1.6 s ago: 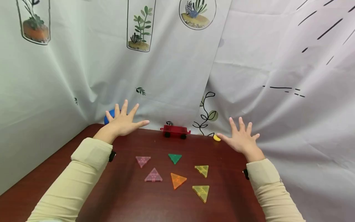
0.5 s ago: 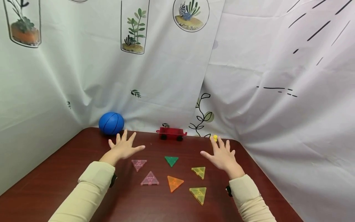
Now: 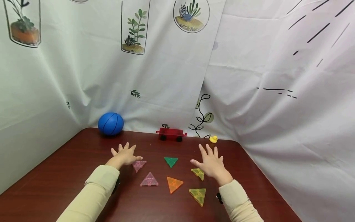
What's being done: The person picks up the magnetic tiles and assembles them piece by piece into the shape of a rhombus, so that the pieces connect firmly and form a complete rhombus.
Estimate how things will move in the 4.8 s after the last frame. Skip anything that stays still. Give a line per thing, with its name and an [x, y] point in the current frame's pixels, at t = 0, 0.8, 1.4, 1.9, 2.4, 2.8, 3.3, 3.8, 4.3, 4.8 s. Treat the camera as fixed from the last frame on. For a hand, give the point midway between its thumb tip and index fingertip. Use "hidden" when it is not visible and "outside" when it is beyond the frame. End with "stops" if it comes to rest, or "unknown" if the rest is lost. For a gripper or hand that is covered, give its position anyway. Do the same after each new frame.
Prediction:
pink triangular magnetic tile: [139, 165] [139, 165] [139, 165] [142, 162] [142, 163] [143, 164] [142, 164] [142, 167] [142, 170] [144, 173]
left hand: [134, 153] [134, 169] [136, 168] [136, 166] [136, 167] [136, 165] [137, 164] [138, 166] [139, 169] [142, 170]
right hand: [193, 154] [180, 166] [163, 177] [154, 186] stops

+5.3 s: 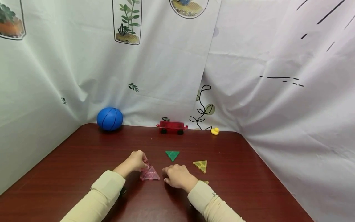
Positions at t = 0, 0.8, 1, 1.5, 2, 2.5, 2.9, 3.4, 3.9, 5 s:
orange triangular magnetic tile: hidden [174, 177] [174, 177] [173, 183] [168, 180] [162, 180] [156, 180] [150, 179] [147, 177] [147, 178]
left hand: [144, 167] [144, 168] [144, 167] [144, 167] [143, 169] [143, 169] [142, 170] [139, 175] [139, 179] [142, 175]
right hand: [160, 178] [174, 184] [173, 185] [173, 183] [167, 179] [160, 179] [154, 179] [150, 178] [148, 176] [160, 172]

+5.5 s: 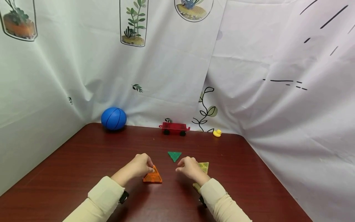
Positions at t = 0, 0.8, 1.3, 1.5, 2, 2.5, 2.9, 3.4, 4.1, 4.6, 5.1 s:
yellow triangular magnetic tile: [204, 166] [204, 166] [204, 166] [204, 166] [200, 167] [201, 166] [202, 166] [206, 165] [210, 171] [209, 176] [202, 185]
left hand: [150, 172] [172, 180] [181, 185] [183, 187] [189, 188] [192, 186] stops
right hand: [174, 171] [190, 169] [197, 167] [199, 167] [199, 169] [200, 169] [203, 168] [207, 163] [212, 168] [210, 174] [204, 182]

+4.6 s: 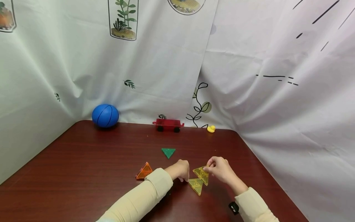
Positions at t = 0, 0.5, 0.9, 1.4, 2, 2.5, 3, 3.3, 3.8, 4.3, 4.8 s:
yellow triangular magnetic tile: [202, 174] [196, 183] [196, 185] [194, 187] [194, 189] stops
right hand: [204, 170] [198, 179] [196, 182] [194, 183] [190, 182] [191, 168] [183, 159] [179, 156] [175, 159] [173, 161] [171, 163]

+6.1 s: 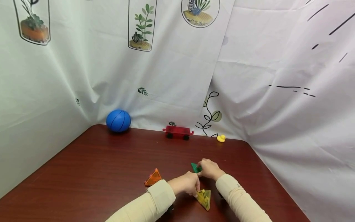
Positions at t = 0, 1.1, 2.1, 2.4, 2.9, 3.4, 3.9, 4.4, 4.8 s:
green triangular magnetic tile: [196, 168] [201, 163] [206, 172] [210, 178] [212, 184] [215, 191] [213, 196] [211, 196] [210, 197]
right hand: [195, 174] [201, 163] [205, 168] [209, 175] [212, 180] [215, 186] [213, 191] [208, 190] [206, 188]

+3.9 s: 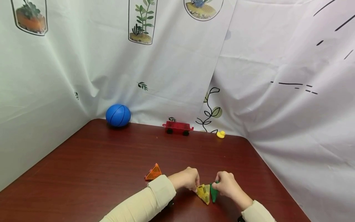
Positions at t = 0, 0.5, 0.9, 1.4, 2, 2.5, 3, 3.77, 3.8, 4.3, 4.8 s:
left hand: [195, 194] [195, 194] [196, 194] [197, 193] [192, 190] [182, 182] [174, 173] [157, 164] [156, 165] [152, 174] [152, 173]
right hand: [214, 187] [208, 186] [206, 184] [205, 183] [207, 183] [207, 188] [207, 192] stops

